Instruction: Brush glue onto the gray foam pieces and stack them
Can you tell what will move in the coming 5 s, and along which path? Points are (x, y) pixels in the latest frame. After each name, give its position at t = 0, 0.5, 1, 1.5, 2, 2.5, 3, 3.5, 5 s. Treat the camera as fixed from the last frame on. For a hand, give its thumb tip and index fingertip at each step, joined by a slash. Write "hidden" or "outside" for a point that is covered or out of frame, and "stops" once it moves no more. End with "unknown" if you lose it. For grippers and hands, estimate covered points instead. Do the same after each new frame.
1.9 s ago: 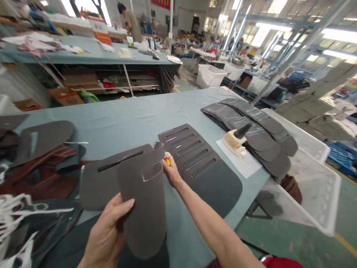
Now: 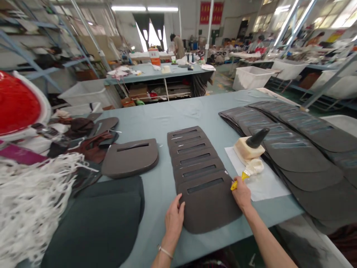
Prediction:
yellow-handled glue brush: (240, 179) (241, 177) (240, 178) (240, 178) (240, 178) (242, 179) (194, 190) (179, 201) hidden
gray slotted foam piece: (211, 203) (208, 203) (209, 202) (209, 202) (208, 202) (209, 201) (208, 191) stops
dark green fabric piece: (98, 223) (98, 223) (98, 223) (98, 223) (98, 223) (98, 223) (98, 223) (122, 232) (209, 206)
left hand: (182, 203)/(181, 194) (183, 202)/(181, 195) (184, 203)/(181, 195) (183, 203)/(181, 195) (183, 202)/(181, 194) (176, 203)/(174, 195) (128, 231)/(127, 228) (166, 222)/(166, 219) unknown
right hand: (234, 182)/(234, 180) (236, 183)/(235, 181) (236, 183)/(235, 180) (236, 184)/(234, 180) (235, 182)/(235, 181) (235, 182)/(237, 179) (189, 200)/(189, 199) (172, 216)/(173, 210) unknown

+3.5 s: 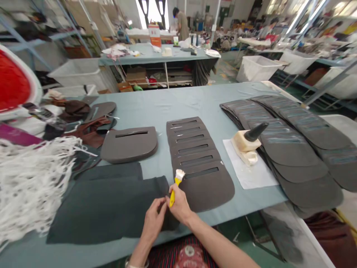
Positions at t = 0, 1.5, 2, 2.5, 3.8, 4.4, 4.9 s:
yellow-handled glue brush: (176, 186) hidden (265, 163) (174, 147) (149, 126) (97, 150) (95, 130)
dark green fabric piece: (124, 208) (204, 193) stops

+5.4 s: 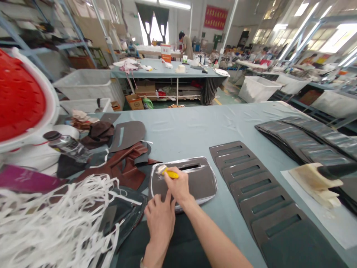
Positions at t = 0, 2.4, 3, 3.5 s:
yellow-handled glue brush: (167, 172) (317, 239) outside outside
gray slotted foam piece: (187, 182) (226, 255) outside outside
left hand: (171, 200)/(169, 189) outside/(234, 262) outside outside
right hand: (174, 171)/(172, 170) (313, 248)/(318, 247) outside (347, 249)/(345, 243)

